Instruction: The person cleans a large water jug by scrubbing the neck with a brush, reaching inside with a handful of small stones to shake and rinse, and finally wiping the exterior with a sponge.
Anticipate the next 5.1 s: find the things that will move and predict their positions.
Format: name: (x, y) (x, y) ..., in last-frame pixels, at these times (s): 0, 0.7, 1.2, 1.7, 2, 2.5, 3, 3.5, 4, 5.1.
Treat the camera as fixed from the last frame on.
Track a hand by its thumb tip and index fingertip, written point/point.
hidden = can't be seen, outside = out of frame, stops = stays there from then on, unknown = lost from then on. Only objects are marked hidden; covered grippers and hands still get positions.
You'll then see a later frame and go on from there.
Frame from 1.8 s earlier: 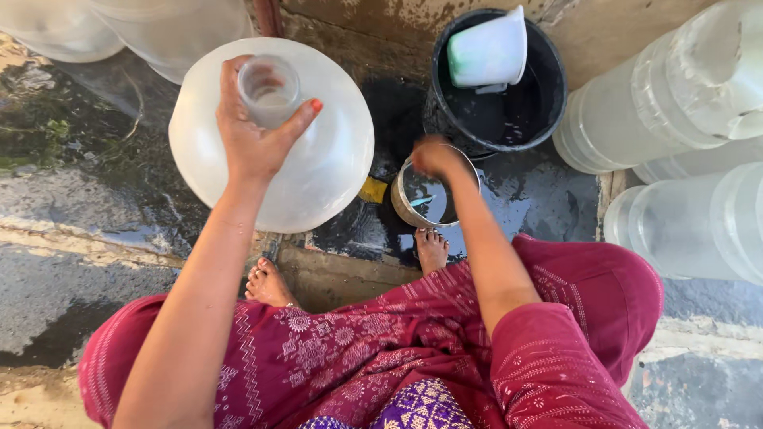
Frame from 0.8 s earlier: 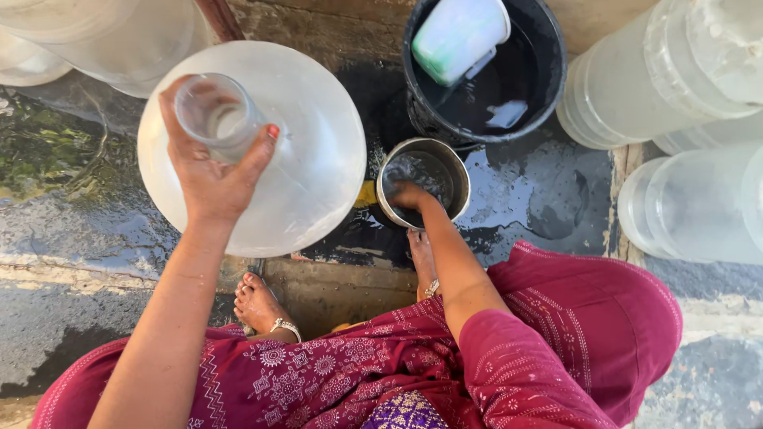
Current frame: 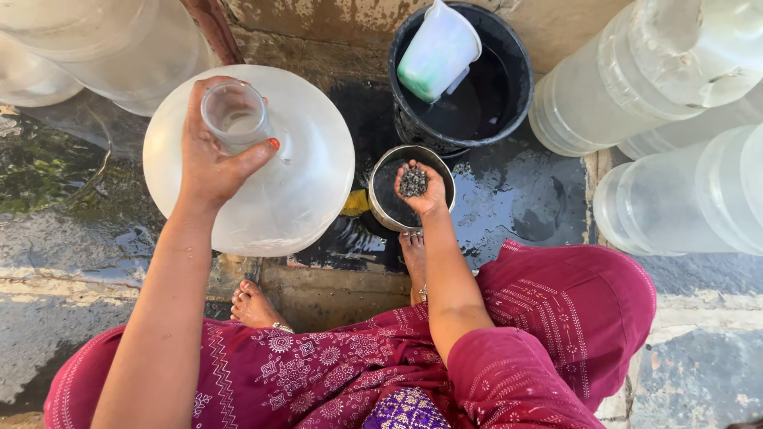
large translucent water jug: (249, 160) (293, 167) (298, 169) (292, 169) (289, 170) (284, 169) (281, 165) (277, 143) (273, 135) (305, 156)
handful of small dark stones: (414, 181) (441, 119) (419, 71) (408, 72) (401, 74) hidden hidden hidden hidden hidden
left hand: (271, 146)/(239, 93) (359, 137)/(324, 84) (383, 140)/(360, 80) (383, 140)/(359, 78) (384, 142)/(361, 82) (384, 142)/(359, 80) (343, 137)/(309, 81) (322, 134)/(291, 86) (311, 122)/(279, 84) (360, 140)/(335, 84)
right hand: (419, 161)/(413, 160) (459, 101)/(458, 92) (452, 27)/(431, 33) (433, 26)/(413, 28) (448, 16)/(397, 39) outside/(388, 20) (404, 163)/(403, 165) (374, 191)/(379, 176) (382, 200)/(382, 204) (436, 161)/(426, 155)

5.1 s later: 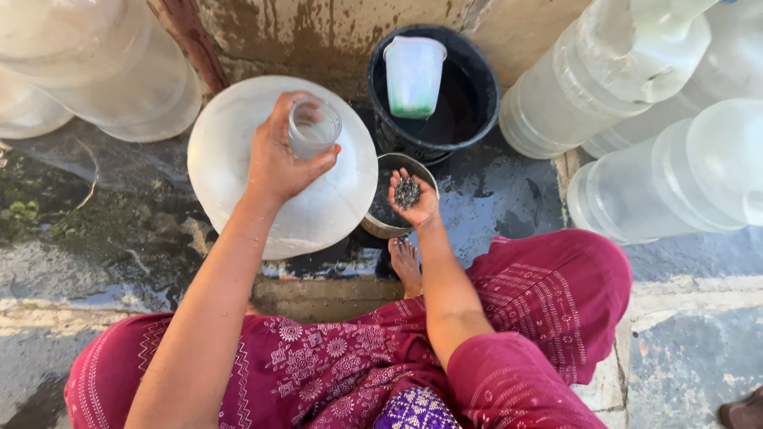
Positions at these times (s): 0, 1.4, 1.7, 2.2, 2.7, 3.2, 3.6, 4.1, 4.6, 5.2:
large translucent water jug: (284, 166) (271, 185) (267, 187) (261, 179) (255, 172) (250, 215) (248, 220) (249, 218) (244, 213) (239, 211)
purple and teal toothbrush: (384, 234) (384, 234) (384, 234) (393, 213) (402, 191) (411, 168) (248, 252) (194, 165) (174, 165) (179, 159)
handful of small dark stones: (407, 192) (373, 102) (391, 91) hidden hidden hidden hidden hidden hidden hidden
left hand: (336, 149)/(309, 98) (363, 163)/(347, 107) (360, 161)/(344, 109) (322, 153)/(290, 101) (310, 151)/(277, 98) (290, 169)/(246, 121) (292, 191)/(266, 141) (275, 169)/(269, 126) (274, 174)/(257, 118) (268, 168)/(255, 116)
right hand: (414, 174)/(405, 169) (436, 67)/(366, 85) (450, 57)/(398, 64) (371, 189)/(377, 178) (398, 214)/(404, 208) (419, 164)/(429, 145) (334, 154)/(343, 114) (230, 122)/(228, 119) (200, 88)/(221, 103) (218, 81)/(228, 86)

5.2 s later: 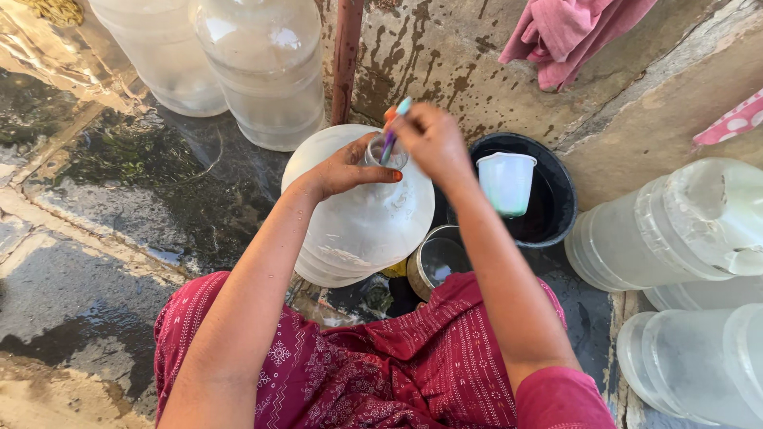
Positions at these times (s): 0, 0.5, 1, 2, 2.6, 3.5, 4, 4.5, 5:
purple and teal toothbrush: (390, 142) (387, 147) (387, 150) (392, 148) (391, 157) (416, 135) (427, 130) (426, 124) (400, 143)
left hand: (396, 180)/(395, 145) (397, 181)/(397, 151) (400, 180)/(396, 142) (399, 182)/(398, 145) (399, 184)/(395, 142) (396, 187)/(400, 154) (397, 188)/(401, 154) (396, 187)/(399, 154) (389, 210)/(386, 131)
right hand: (396, 113)/(397, 118) (396, 117)/(396, 117) (396, 111)/(395, 121) (398, 111)/(399, 120) (394, 122)/(396, 131) (425, 97)/(422, 123) (439, 90)/(434, 113) (452, 87)/(442, 96) (408, 105)/(406, 116)

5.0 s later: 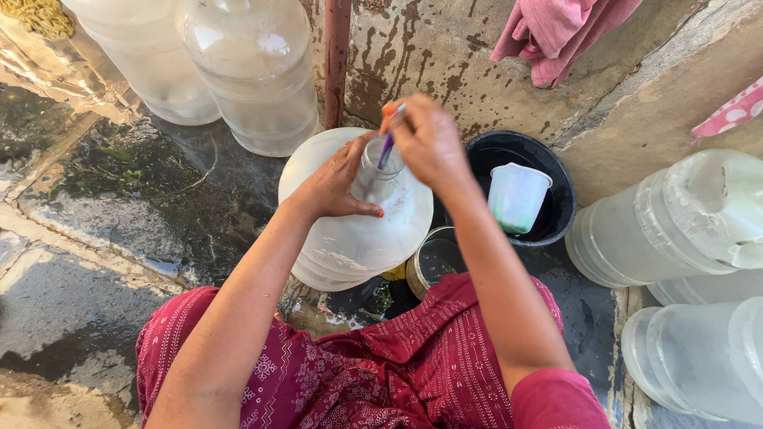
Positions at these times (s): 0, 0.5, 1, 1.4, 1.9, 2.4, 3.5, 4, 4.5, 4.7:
large translucent water jug: (355, 207) (355, 207) (350, 200) (348, 195) (348, 192) (350, 193) stops
purple and teal toothbrush: (387, 147) (375, 154) (380, 146) (415, 128) (392, 140) (381, 147) (378, 158) (367, 160) (373, 151) (380, 147)
left hand: (381, 213)/(375, 134) (390, 200)/(368, 145) (377, 203)/(378, 140) (364, 202)/(372, 148) (363, 202)/(375, 150) (362, 205)/(375, 149) (386, 194)/(365, 137) (359, 204)/(353, 130) (357, 205)/(367, 147) (354, 201)/(371, 149)
right hand: (393, 108)/(393, 119) (377, 125)/(382, 136) (387, 121)/(387, 128) (440, 84)/(428, 108) (402, 105)/(403, 125) (380, 118)/(388, 130) (371, 133)/(377, 139) (364, 136)/(369, 147) (375, 122)/(380, 134) (385, 107)/(385, 115)

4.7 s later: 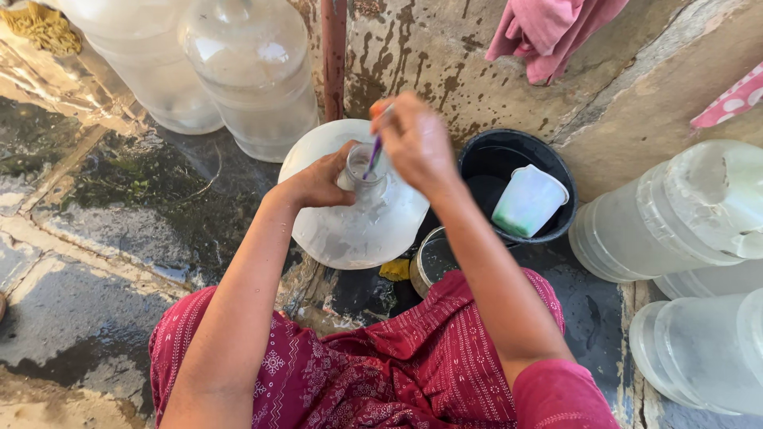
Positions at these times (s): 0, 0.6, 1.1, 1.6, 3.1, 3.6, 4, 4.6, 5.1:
purple and teal toothbrush: (377, 147) (378, 141) (370, 154) (368, 166) (408, 133) (394, 143) (373, 155) (369, 157) (361, 152)
left hand: (353, 202)/(369, 150) (354, 202)/(370, 152) (353, 200)/(368, 150) (355, 200)/(364, 141) (352, 199)/(371, 153) (354, 201)/(370, 152) (354, 203)/(369, 152) (362, 202)/(370, 159) (384, 182)/(360, 130)
right hand: (381, 108)/(381, 116) (385, 101)/(385, 115) (365, 121)/(368, 133) (357, 131)/(369, 142) (417, 88)/(417, 110) (395, 109)/(403, 131) (369, 131)/(376, 138) (366, 140)/(372, 143) (351, 130)/(359, 141)

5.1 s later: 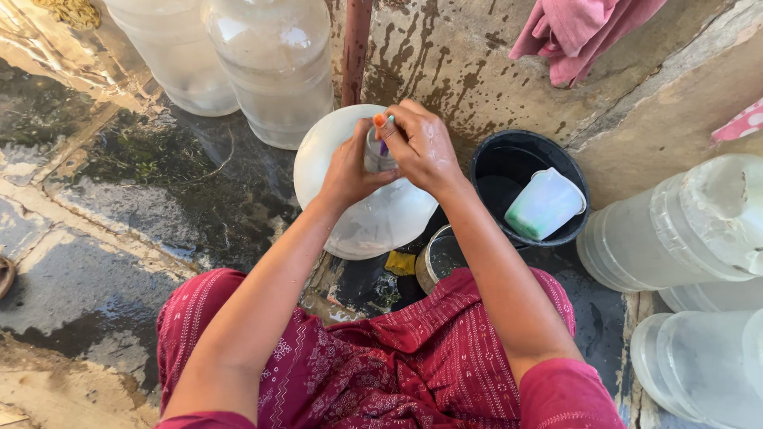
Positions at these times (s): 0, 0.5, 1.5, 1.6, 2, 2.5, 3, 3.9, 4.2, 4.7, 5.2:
large translucent water jug: (366, 182) (356, 189) (367, 195) (368, 194) (368, 195) (367, 197) stops
purple and teal toothbrush: (384, 145) (373, 147) (390, 143) (407, 135) (387, 154) (385, 150) (400, 146) (384, 142) (383, 145) (372, 167) (396, 142)
left hand: (403, 177)/(381, 123) (368, 198)/(372, 127) (367, 199)/(385, 147) (367, 199)/(387, 151) (368, 198)/(384, 140) (371, 198)/(386, 140) (373, 198)/(388, 157) (402, 178)/(376, 125) (385, 187)/(376, 130) (363, 190)/(378, 148) (365, 189)/(384, 146)
right hand: (376, 122)/(382, 134) (376, 118)/(379, 134) (392, 105)/(393, 121) (420, 93)/(417, 114) (382, 116)/(389, 130) (385, 121)/(391, 135) (403, 116)/(411, 132) (380, 124)/(386, 123) (385, 123)/(387, 127) (368, 133)/(376, 144) (405, 104)/(398, 115)

